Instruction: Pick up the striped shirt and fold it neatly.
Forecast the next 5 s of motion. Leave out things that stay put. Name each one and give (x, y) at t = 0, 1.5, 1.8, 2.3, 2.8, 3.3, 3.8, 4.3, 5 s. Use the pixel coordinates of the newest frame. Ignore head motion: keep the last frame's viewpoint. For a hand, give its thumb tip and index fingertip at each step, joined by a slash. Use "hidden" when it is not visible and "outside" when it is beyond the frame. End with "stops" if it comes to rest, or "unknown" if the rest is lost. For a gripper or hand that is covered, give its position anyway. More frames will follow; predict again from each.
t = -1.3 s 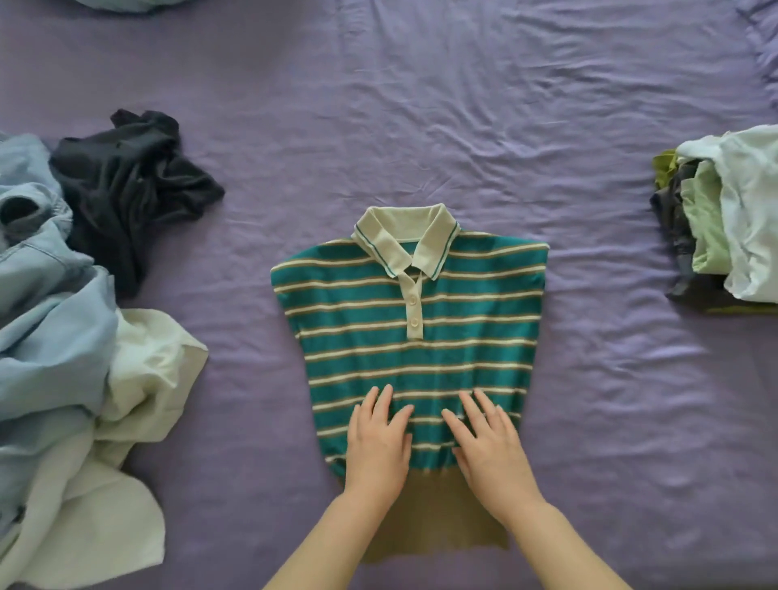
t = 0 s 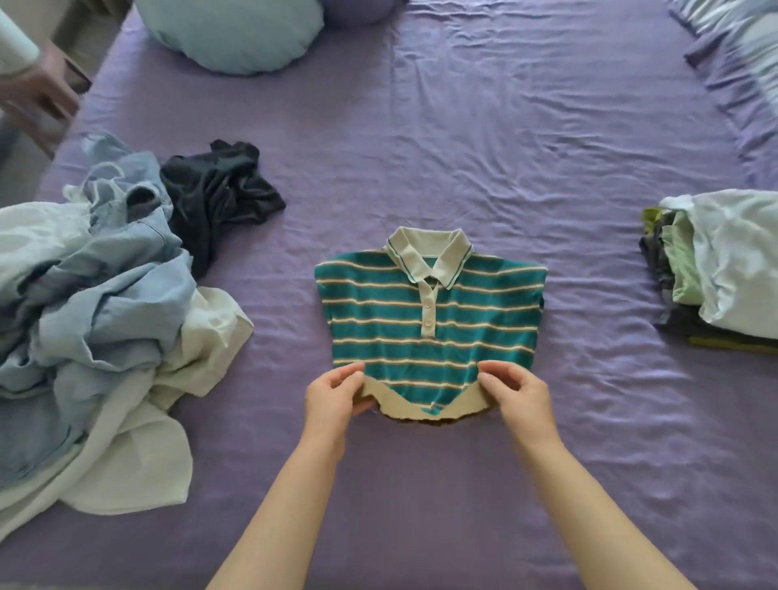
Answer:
green striped polo shirt: (430, 347) (432, 310) (433, 306) (434, 304) (435, 303) (431, 296) (432, 297) (432, 295) (389, 284)
left hand: (356, 378)/(363, 366) (438, 296)/(438, 270) (449, 299)/(436, 265) (398, 342)/(379, 322) (334, 322)/(328, 322) (381, 314)/(377, 305) (491, 341)/(492, 326) (549, 365)/(528, 330) (390, 318)/(385, 310)
right hand: (480, 374)/(478, 365) (470, 294)/(471, 271) (474, 306)/(475, 287) (503, 368)/(505, 335) (426, 358)/(423, 329) (490, 355)/(489, 332) (532, 343)/(553, 325) (527, 278)/(552, 268) (409, 246)/(425, 234)

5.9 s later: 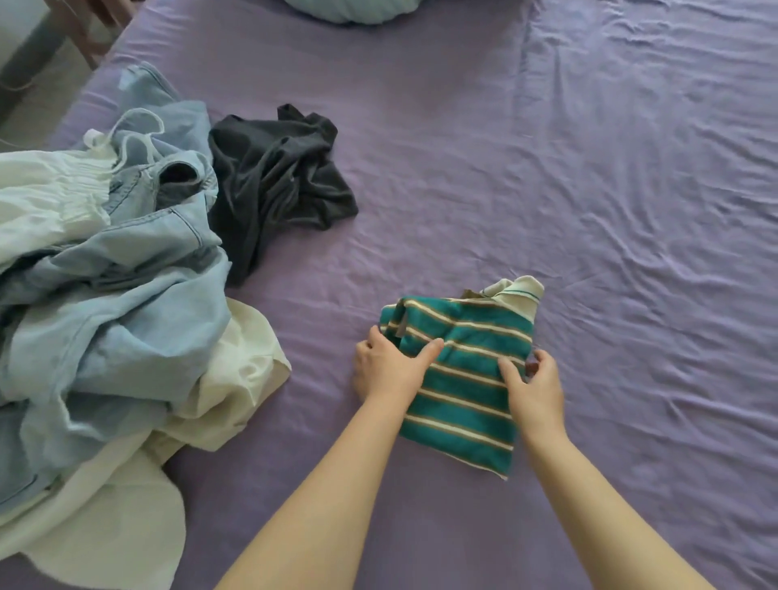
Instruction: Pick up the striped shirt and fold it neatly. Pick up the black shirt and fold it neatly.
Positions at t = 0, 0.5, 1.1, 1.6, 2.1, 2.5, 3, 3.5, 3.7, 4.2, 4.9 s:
green striped polo shirt: (458, 377) (490, 386) outside outside outside outside outside stops
left hand: (438, 338)/(378, 329) (437, 318)/(431, 335) outside outside outside outside outside outside/(761, 458) (762, 566)/(683, 488) outside outside
right hand: (502, 356)/(523, 347) (541, 352)/(544, 348) outside outside outside outside outside outside outside outside outside

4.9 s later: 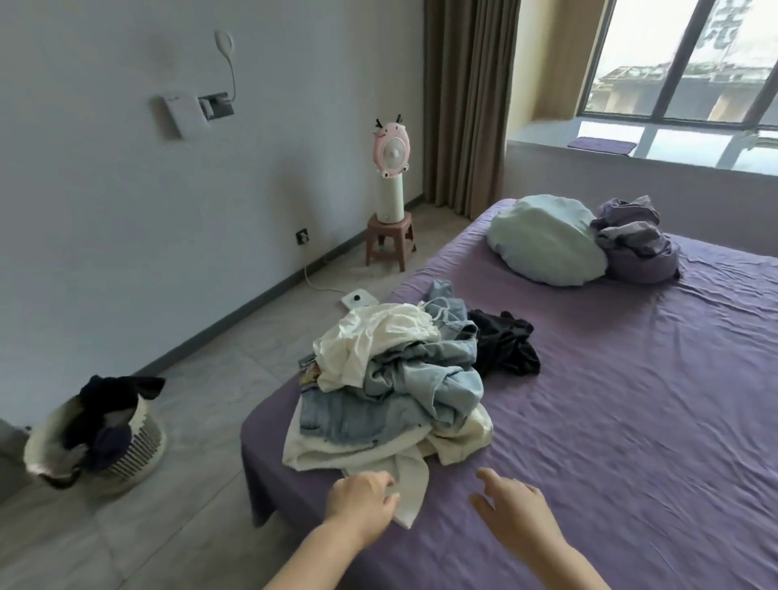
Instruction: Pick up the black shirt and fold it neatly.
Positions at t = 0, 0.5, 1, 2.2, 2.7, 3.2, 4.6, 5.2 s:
black t-shirt: (502, 343) (502, 343) (502, 343) (492, 331) (553, 325) (555, 401) outside outside
left hand: (398, 486)/(393, 472) (392, 417)/(387, 412) (428, 330)/(428, 325) (479, 327)/(474, 309) (561, 252)/(555, 227) (559, 298)/(553, 315) outside/(627, 495) outside
right hand: (469, 485)/(473, 463) (443, 405)/(447, 405) (458, 328)/(465, 332) (498, 307)/(501, 295) (597, 297)/(613, 261) (638, 335)/(629, 341) outside unknown

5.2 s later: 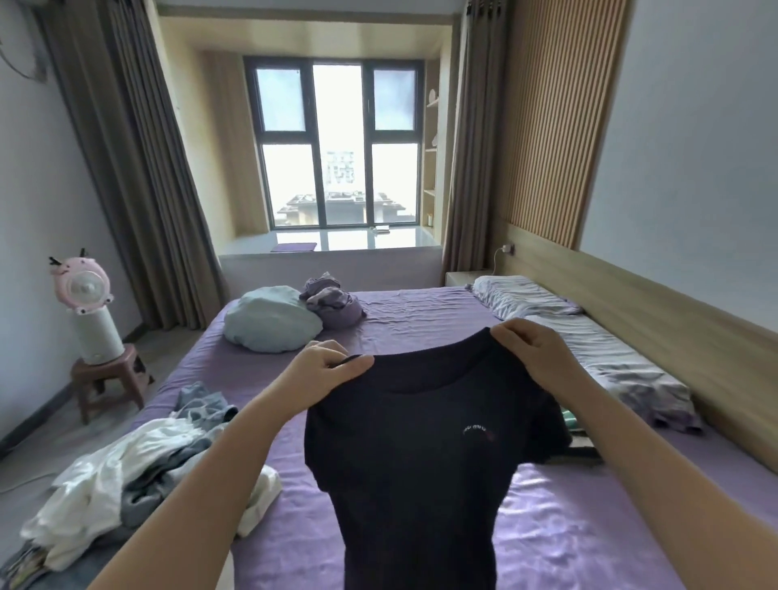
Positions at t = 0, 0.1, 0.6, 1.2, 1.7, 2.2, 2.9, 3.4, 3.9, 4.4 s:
black t-shirt: (425, 462) (428, 454) (423, 429) (391, 374) (385, 362) (401, 397) (410, 480) (398, 457) (395, 446) (397, 449)
left hand: (372, 357)/(342, 385) (385, 348)/(354, 378) (347, 354)/(347, 341) (335, 302)/(328, 306) (344, 312)/(338, 314) (358, 338)/(353, 351) (362, 415)/(361, 420) (360, 413)/(354, 404) (436, 435)/(432, 417) (441, 437)/(431, 414)
right hand: (492, 326)/(490, 339) (501, 326)/(499, 338) (508, 331)/(500, 326) (459, 285)/(471, 307) (460, 307)/(456, 305) (453, 329)/(457, 333) (437, 407)/(436, 409) (424, 406)/(426, 400) (451, 415)/(454, 412) (454, 433)/(456, 413)

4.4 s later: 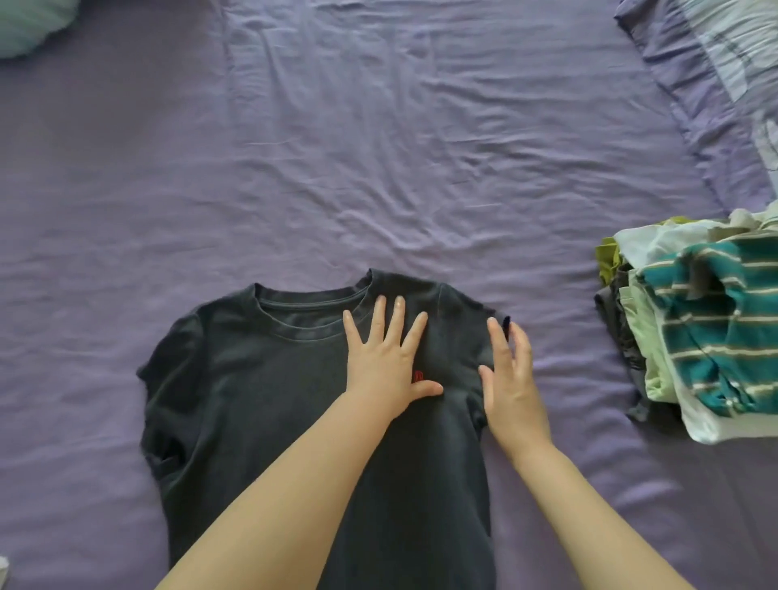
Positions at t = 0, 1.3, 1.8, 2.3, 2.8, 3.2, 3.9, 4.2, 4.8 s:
black t-shirt: (328, 456) (334, 566) outside outside (337, 531) (336, 535) (333, 517) (341, 489) (320, 498)
left hand: (443, 378)/(422, 305) outside outside outside outside outside (181, 450)/(171, 414) (176, 418)/(165, 403) (120, 445)/(119, 422)
right hand: (477, 370)/(492, 321) outside outside outside outside outside (255, 495)/(250, 439) (199, 444)/(196, 394) (170, 422)/(171, 362)

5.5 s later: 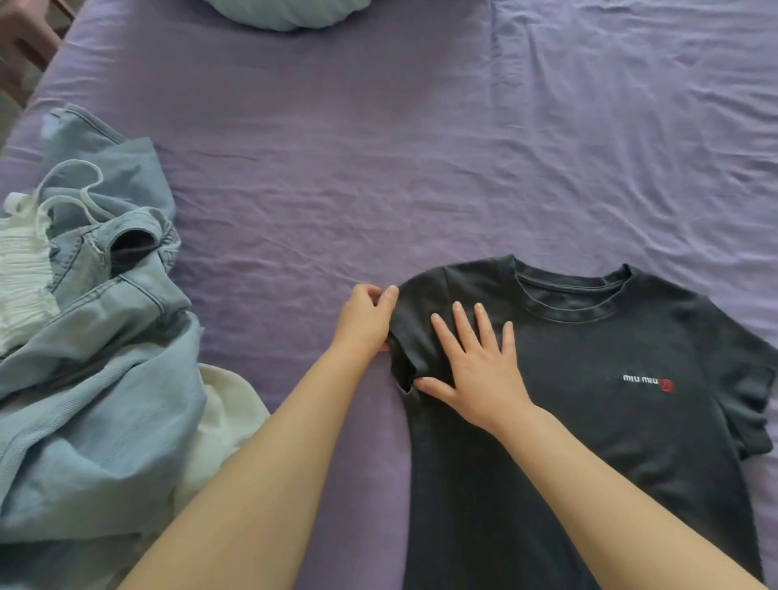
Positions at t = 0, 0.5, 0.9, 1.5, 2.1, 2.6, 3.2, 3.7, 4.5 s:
black t-shirt: (577, 456) (585, 458) (575, 454) (575, 454) (606, 449) (598, 459) (621, 531) (621, 531) (611, 475)
left hand: (395, 287)/(386, 295) (444, 330)/(432, 296) (496, 353)/(466, 299) (701, 415)/(691, 361) (724, 439)/(713, 364) (640, 422)/(630, 363) outside outside (499, 464)/(498, 453)
right hand: (416, 373)/(436, 309) (472, 390)/(499, 332) (551, 422)/(548, 388) (732, 393)/(748, 361) (746, 373)/(763, 353) (674, 385)/(670, 339) outside outside (706, 494)/(702, 486)

